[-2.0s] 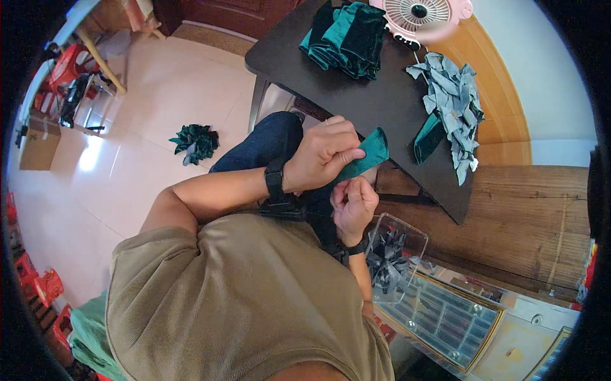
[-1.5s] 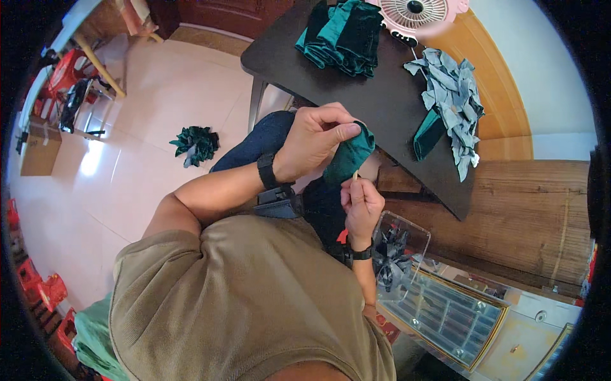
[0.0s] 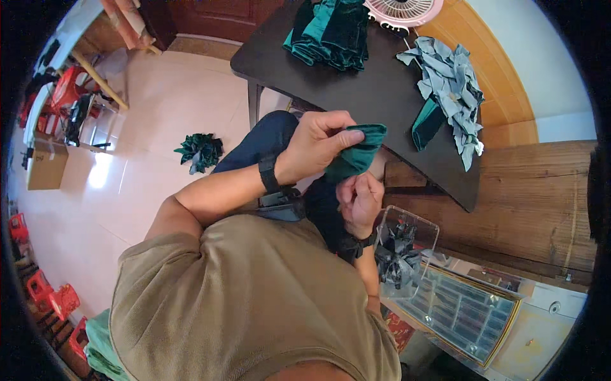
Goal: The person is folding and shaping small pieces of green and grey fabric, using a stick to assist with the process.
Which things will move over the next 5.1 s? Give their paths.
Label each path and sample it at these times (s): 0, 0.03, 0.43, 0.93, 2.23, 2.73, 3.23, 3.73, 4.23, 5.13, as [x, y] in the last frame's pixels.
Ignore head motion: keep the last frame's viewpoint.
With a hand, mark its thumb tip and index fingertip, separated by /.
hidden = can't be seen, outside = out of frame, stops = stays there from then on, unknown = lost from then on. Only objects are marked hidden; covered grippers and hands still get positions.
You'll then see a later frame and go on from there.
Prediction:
green velvet fabric strip: [355, 155] [355, 156] [348, 152] [358, 154] [370, 152] [369, 155] [361, 143] [367, 156] [361, 162] [371, 171]
wooden stick: hidden hidden [352, 171] hidden [338, 198] [350, 189] [361, 181] [371, 172] [369, 177] hidden
left hand: [361, 136]/[361, 140] [362, 136]/[362, 141] [360, 131]/[358, 135] [362, 143]/[358, 143] [383, 139]/[379, 128] [375, 146]/[369, 142] [354, 209]/[365, 203] [377, 144]/[378, 141] [374, 151]/[357, 146] [383, 146]/[378, 149]
right hand: [361, 174]/[346, 185] [362, 175]/[346, 187] [349, 171]/[342, 175] [356, 173]/[343, 185] [369, 170]/[350, 182] [363, 172]/[343, 184] [370, 171]/[364, 169] [366, 171]/[367, 173] [364, 177]/[365, 183] [372, 177]/[364, 194]

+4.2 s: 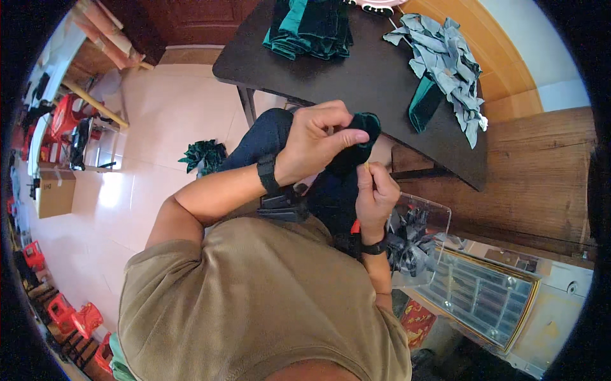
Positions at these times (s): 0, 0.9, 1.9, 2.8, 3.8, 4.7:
green velvet fabric strip: [353, 152] [364, 161] [366, 159] [360, 155] [364, 161] [356, 144]
wooden stick: [367, 166] hidden hidden [339, 198] [335, 197] [420, 148]
left hand: [365, 139]/[347, 136] [373, 133]/[370, 136] [383, 134]/[389, 122] [377, 133]/[380, 128] [379, 144]/[379, 142] [362, 151]/[371, 120]
right hand: [361, 167]/[363, 173] [370, 166]/[364, 184] [366, 166]/[356, 173] [364, 170]/[351, 179] [362, 171]/[352, 183] [391, 131]/[385, 137]

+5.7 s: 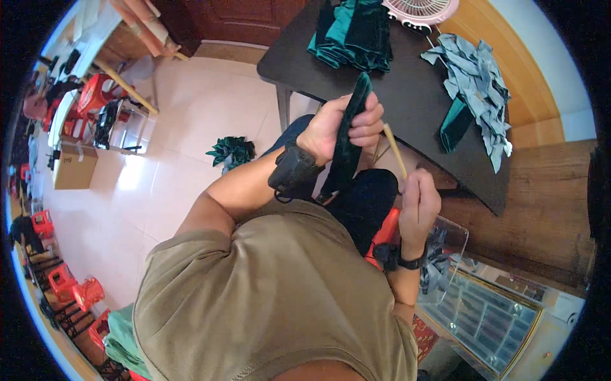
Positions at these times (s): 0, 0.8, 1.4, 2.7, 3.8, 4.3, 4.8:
green velvet fabric strip: [349, 135] [336, 100] [342, 90] [379, 130] [387, 143] [374, 146] [379, 151]
wooden stick: [400, 164] [381, 167] [370, 151] [380, 153] [392, 164] [377, 165] [382, 174]
left hand: [366, 96]/[365, 107] [331, 50]/[337, 56] [319, 48]/[345, 67] [381, 95]/[390, 95] [391, 117]/[392, 116] [390, 120]/[394, 114] [393, 128]/[391, 126]
right hand: [411, 178]/[406, 180] [390, 177]/[389, 179] [379, 160]/[378, 166] [379, 158]/[369, 165] [387, 165]/[389, 173] [378, 165]/[366, 175] [385, 165]/[372, 174]

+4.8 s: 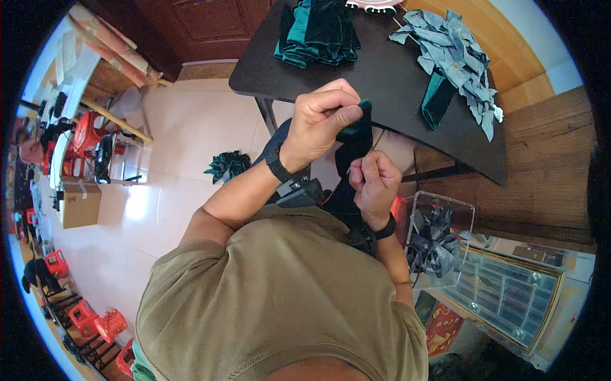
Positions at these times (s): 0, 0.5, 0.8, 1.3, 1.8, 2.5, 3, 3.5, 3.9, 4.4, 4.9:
green velvet fabric strip: [354, 141] [340, 124] [342, 142] [353, 141] [373, 108] [366, 101] [315, 19] [327, 32] [323, 28] stops
wooden stick: [368, 164] [375, 172] [423, 150] [411, 127] [425, 92] [420, 76] outside outside [466, 77] [457, 77] [499, 57]
left hand: [363, 115]/[363, 114] [350, 100]/[348, 99] [365, 125]/[359, 123] [353, 109]/[355, 120] [355, 140]/[367, 140] [347, 148]/[358, 126] [300, 59]/[303, 47] [328, 46]/[332, 24] [322, 44]/[326, 22] [327, 44]/[333, 29] [370, 81]/[377, 75]
right hand: [367, 154]/[357, 166] [362, 182]/[372, 189] [386, 149]/[395, 139] [372, 120]/[376, 123] [407, 69]/[416, 82] [394, 66]/[398, 72] outside outside [449, 82]/[453, 88] [453, 89]/[459, 88] [483, 58]/[483, 62]

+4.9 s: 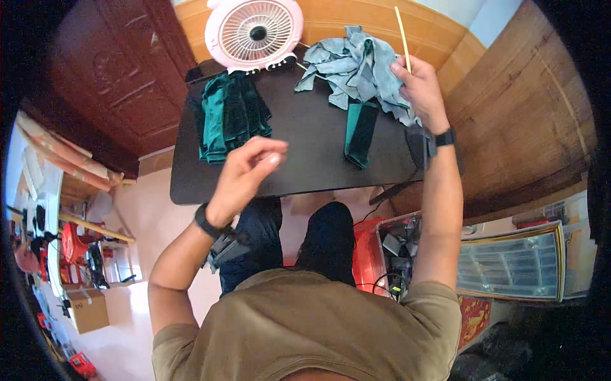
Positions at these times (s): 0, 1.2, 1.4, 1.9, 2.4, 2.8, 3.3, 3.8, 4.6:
wooden stick: [407, 55] [357, 190] [344, 191] [315, 190] [335, 188] [322, 194] [301, 201] [314, 212] [319, 218]
grey fabric strip with green velvet inside: [393, 84] [309, 197] [291, 182] [302, 203] [309, 211] [306, 219] [298, 226] [299, 220] [299, 211]
left hand: [277, 161]/[284, 149] [289, 186]/[278, 146] [287, 179]/[273, 143] [292, 176]/[287, 146] [308, 205]/[295, 206] [303, 213]/[297, 217] [295, 221]/[290, 223] [294, 214]/[300, 213] [292, 213]/[300, 207]
right hand: [390, 66]/[391, 70] [341, 204]/[342, 201] [322, 208]/[334, 199] [307, 200]/[307, 194] [310, 200]/[311, 203] [299, 215]/[305, 215] [300, 217]/[305, 219] [308, 218]/[312, 214] [307, 218]/[310, 214]

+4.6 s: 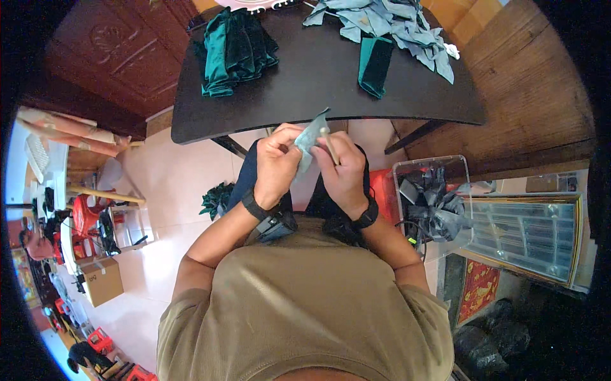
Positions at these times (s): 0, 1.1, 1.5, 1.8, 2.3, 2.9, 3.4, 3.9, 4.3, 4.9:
wooden stick: [331, 149] [324, 167] [335, 154] [347, 164] [324, 159] [377, 163] [393, 170] [337, 161] [345, 153] [338, 156]
grey fabric strip with green velvet inside: [308, 143] [311, 148] [324, 172] [325, 170] [320, 174] [336, 194] [308, 174] [294, 167] [305, 155] [307, 152]
left hand: [301, 146]/[310, 138] [308, 147]/[312, 139] [322, 158]/[332, 156] [314, 150]/[323, 148] [307, 161]/[318, 165] [318, 181]/[333, 171] [281, 165]/[284, 171] [289, 149]/[294, 164] [290, 160]/[286, 151] [299, 153]/[295, 151]
right hand: [317, 149]/[321, 144] [315, 162]/[324, 154] [333, 157]/[339, 155] [336, 168]/[349, 162] [319, 177]/[329, 171] [337, 173]/[344, 175] [363, 172]/[366, 180] [313, 183]/[310, 169] [313, 160]/[315, 158] [312, 162]/[315, 162]

